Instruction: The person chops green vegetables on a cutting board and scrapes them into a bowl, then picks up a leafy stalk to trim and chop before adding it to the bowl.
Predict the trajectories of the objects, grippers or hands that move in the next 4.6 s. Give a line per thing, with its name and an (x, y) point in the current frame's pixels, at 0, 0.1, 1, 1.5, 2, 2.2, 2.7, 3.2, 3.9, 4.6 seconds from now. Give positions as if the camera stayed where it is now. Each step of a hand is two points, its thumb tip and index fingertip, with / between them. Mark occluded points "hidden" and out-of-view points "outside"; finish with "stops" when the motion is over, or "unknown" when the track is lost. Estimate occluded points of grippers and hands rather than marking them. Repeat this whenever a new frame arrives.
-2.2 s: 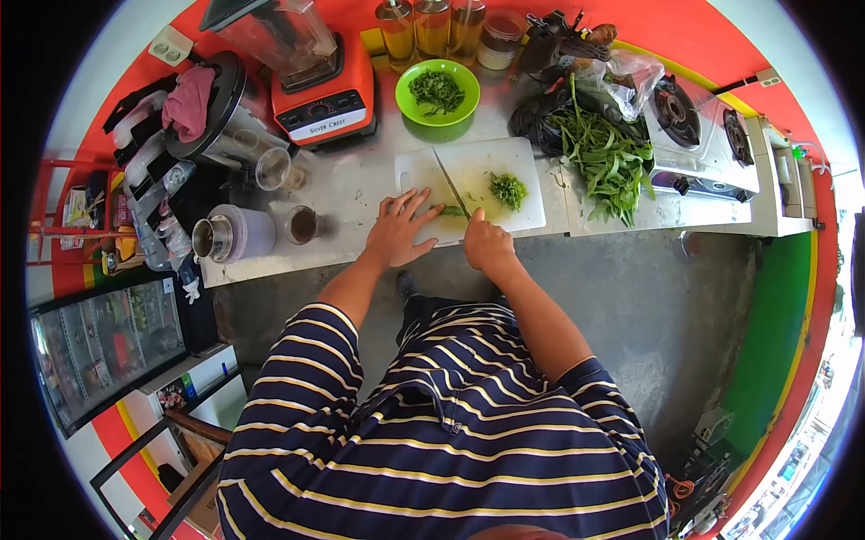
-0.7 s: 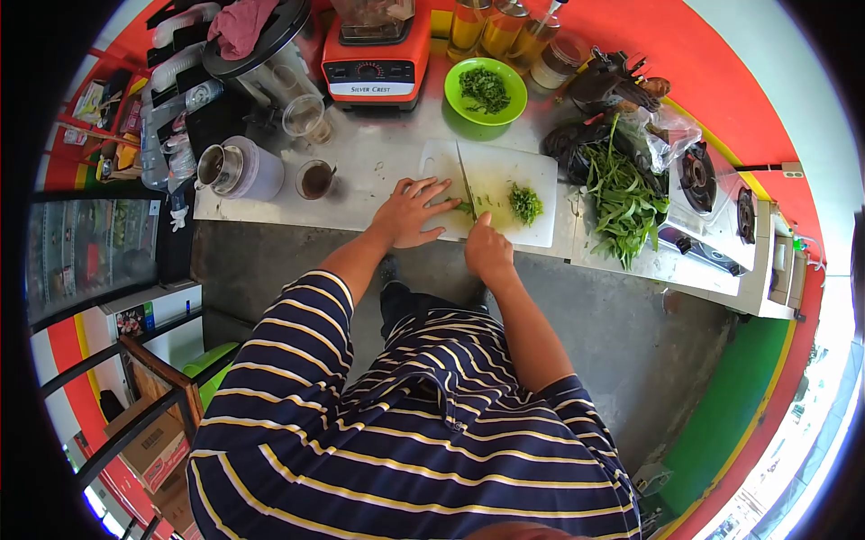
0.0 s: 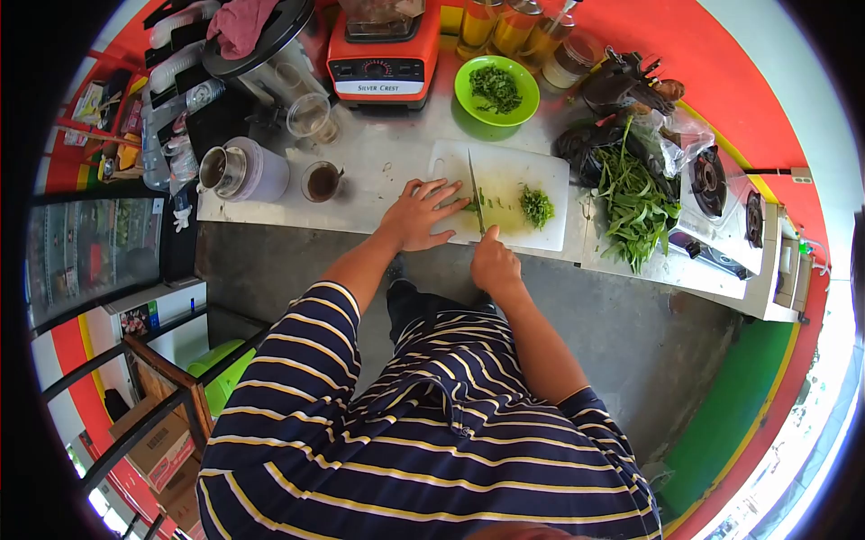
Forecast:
right hand: (482, 249)/(494, 234) (480, 245)/(492, 230) (477, 234)/(489, 230) (472, 233)/(491, 223) (473, 241)/(488, 229) (474, 232)/(488, 217) (473, 231)/(487, 221) (466, 241)/(482, 228) (473, 235)/(485, 221) (470, 247)/(483, 233)

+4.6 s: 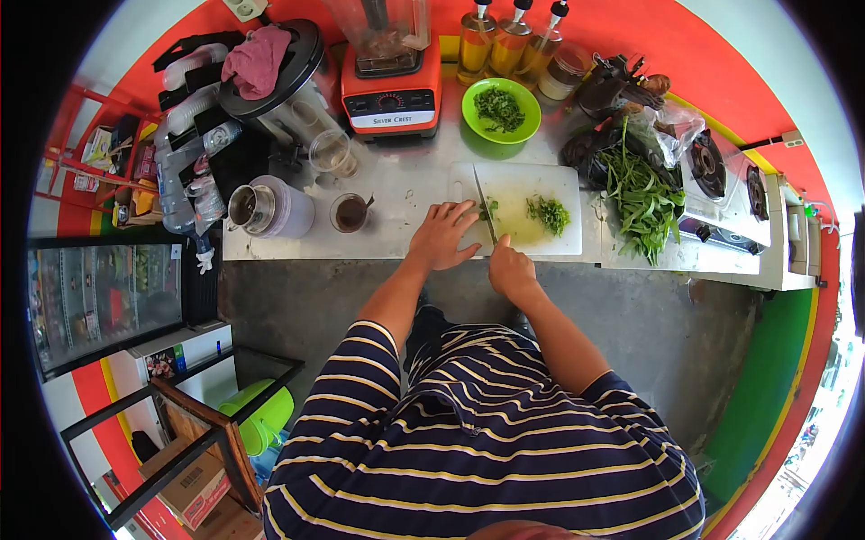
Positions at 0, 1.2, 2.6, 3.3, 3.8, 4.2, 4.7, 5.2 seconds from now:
kitchen knife: (485, 207) (480, 209) (531, 212) (521, 211) (540, 214) (513, 214) (510, 212) (509, 208)
left hand: (473, 244)/(474, 213) (475, 242)/(477, 215) (461, 218)/(463, 204) (452, 214)/(450, 211) (495, 229)/(494, 224) stops
right hand: (496, 261)/(507, 246) (495, 259)/(501, 246) (535, 259)/(543, 251) (524, 255)/(533, 247) (539, 253)/(550, 247) (522, 260)/(529, 253) (520, 263)/(528, 248) (523, 258)/(529, 241)

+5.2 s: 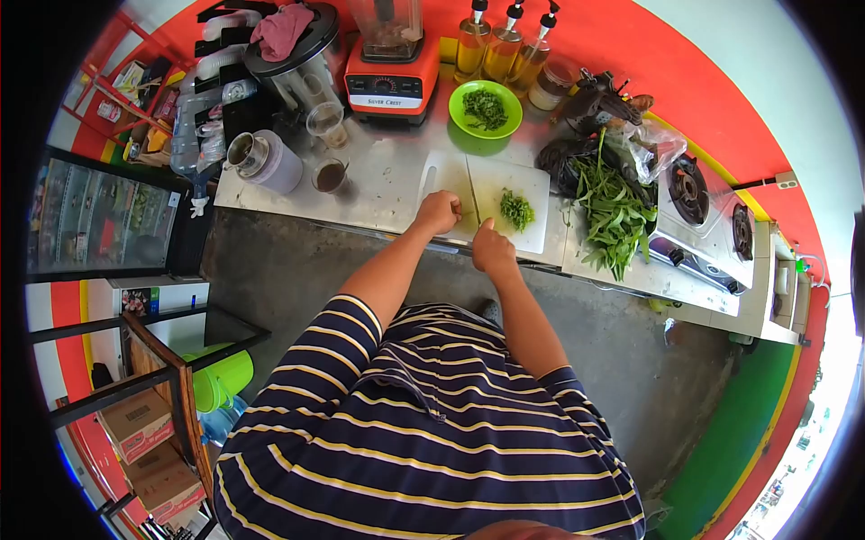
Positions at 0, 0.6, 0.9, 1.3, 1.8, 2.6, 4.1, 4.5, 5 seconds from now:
kitchen knife: (474, 196) (471, 197) (469, 198) (466, 196) (466, 200) (462, 202) (549, 217) (563, 224) (516, 137)
white cutting board: (482, 201) (482, 201) (482, 201) (482, 201) (482, 201) (482, 201) (483, 204) (476, 206) (469, 156)
pile of chopped greens: (516, 208) (516, 208) (516, 208) (516, 208) (516, 208) (516, 208) (521, 212) (517, 204) (512, 132)
left hand: (458, 216)/(456, 211) (457, 216)/(456, 210) (458, 216)/(455, 209) (458, 215)/(455, 211) (458, 215)/(458, 213) (459, 213)/(458, 211) (433, 207)/(440, 206) (417, 214)/(439, 209) (421, 192)/(439, 173)
right hand: (481, 245)/(490, 230) (477, 247)/(486, 234) (476, 248)/(486, 233) (472, 246)/(483, 230) (472, 246)/(482, 233) (466, 254)/(476, 241) (536, 253)/(548, 250) (537, 258)/(542, 256) (539, 178)/(545, 173)

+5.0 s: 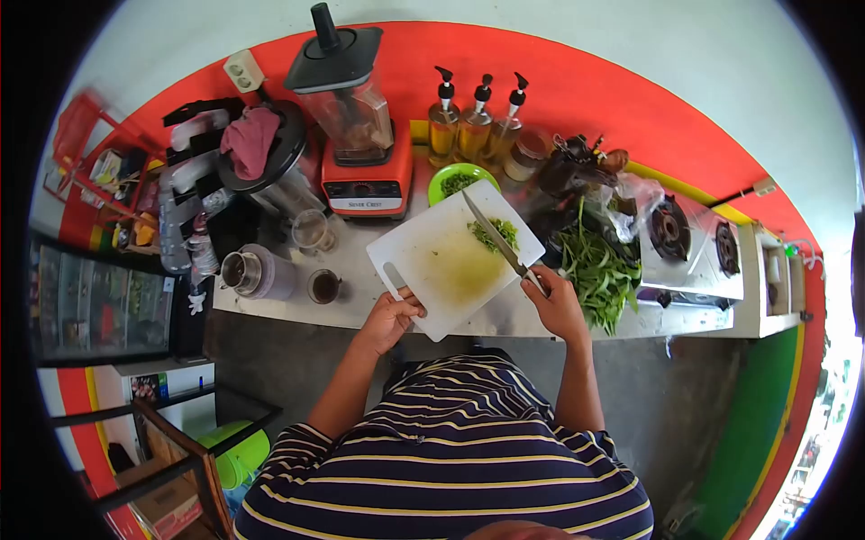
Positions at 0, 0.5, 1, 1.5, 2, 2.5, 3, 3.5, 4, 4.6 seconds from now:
kitchen knife: (499, 240) (478, 243) (468, 214) (464, 231) (476, 227) (460, 256) (480, 226) (490, 225) (485, 196) (478, 195)
white cutting board: (456, 258) (436, 250) (437, 255) (439, 253) (441, 253) (442, 248) (444, 256) (442, 259) (450, 265) (475, 272)
pile of chopped greens: (495, 235) (457, 214) (450, 208) (468, 194) stops
left hand: (416, 308)/(430, 286) (428, 305)/(427, 282) (439, 306)/(435, 283) (444, 299)/(441, 280) (447, 299)/(447, 283) (452, 296)/(452, 280) (447, 291)/(451, 280) (436, 302)/(441, 289) (411, 306)/(420, 292) (448, 305)/(457, 293)
right hand: (525, 281)/(531, 271) (521, 254)/(513, 242) (501, 221)/(495, 213) (501, 236)/(495, 227) (499, 240)/(494, 232) (504, 257)/(495, 247) (514, 235)/(508, 227) (513, 234)/(506, 227) (512, 205)/(504, 219) (501, 203)/(493, 222)

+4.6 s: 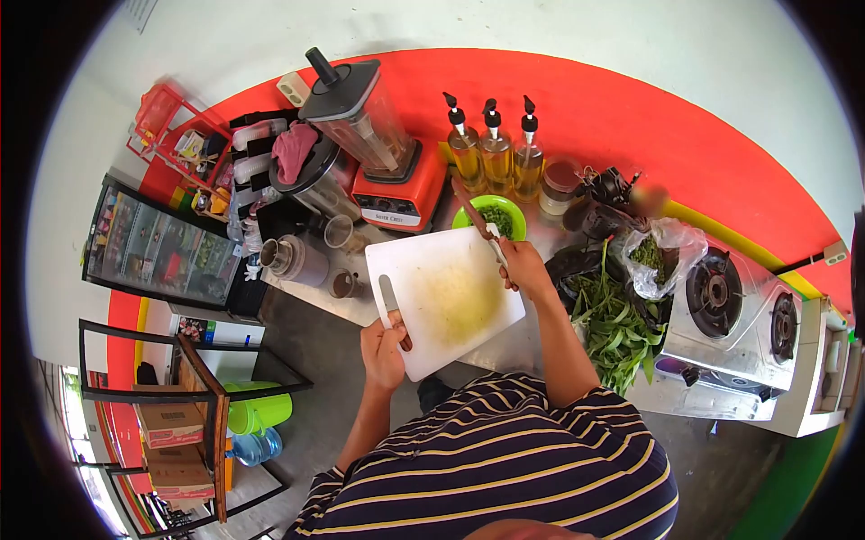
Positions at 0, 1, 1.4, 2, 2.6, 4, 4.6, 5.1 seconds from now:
kitchen knife: (481, 224) (477, 226) (519, 244) (512, 234) (523, 260) (507, 314) (503, 325) (503, 325)
white cutting board: (445, 300) (443, 297) (444, 285) (429, 282) (439, 280) (477, 307) stops
left hand: (399, 324)/(415, 315) (392, 314)/(406, 306) (384, 305)/(399, 294) (368, 305)/(384, 291) (359, 292)/(374, 291) (405, 312)/(412, 294) (480, 302)/(492, 290) (601, 277)/(611, 260)
right hand: (502, 235)/(496, 254) (509, 262)/(505, 236) (558, 274)/(550, 253) (546, 266)/(542, 246) (521, 307)/(532, 292) (487, 357)/(508, 343) (557, 337)/(569, 329) (625, 342)/(636, 335)

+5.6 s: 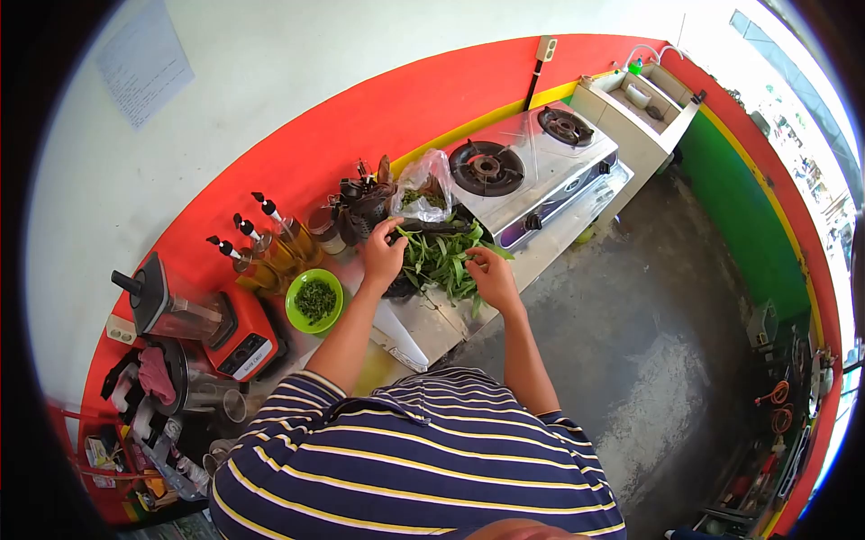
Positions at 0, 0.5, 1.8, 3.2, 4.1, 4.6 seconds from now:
kitchen knife: (389, 343) (389, 343) (389, 343) (399, 326) (365, 397) (368, 393)
long leafy green stalk: (430, 246) (357, 287) (348, 365) (369, 360) (358, 343) (348, 342)
left hand: (404, 235)/(401, 215) (318, 285)/(313, 263) (334, 397)/(339, 387) (340, 395)/(337, 391) (346, 384)/(342, 385) (342, 383)/(341, 389)
right hand: (468, 260)/(469, 251) (385, 282)/(383, 248) (352, 363)/(340, 341) (413, 358)/(421, 366) (382, 404)/(398, 410) (388, 403)/(398, 399)

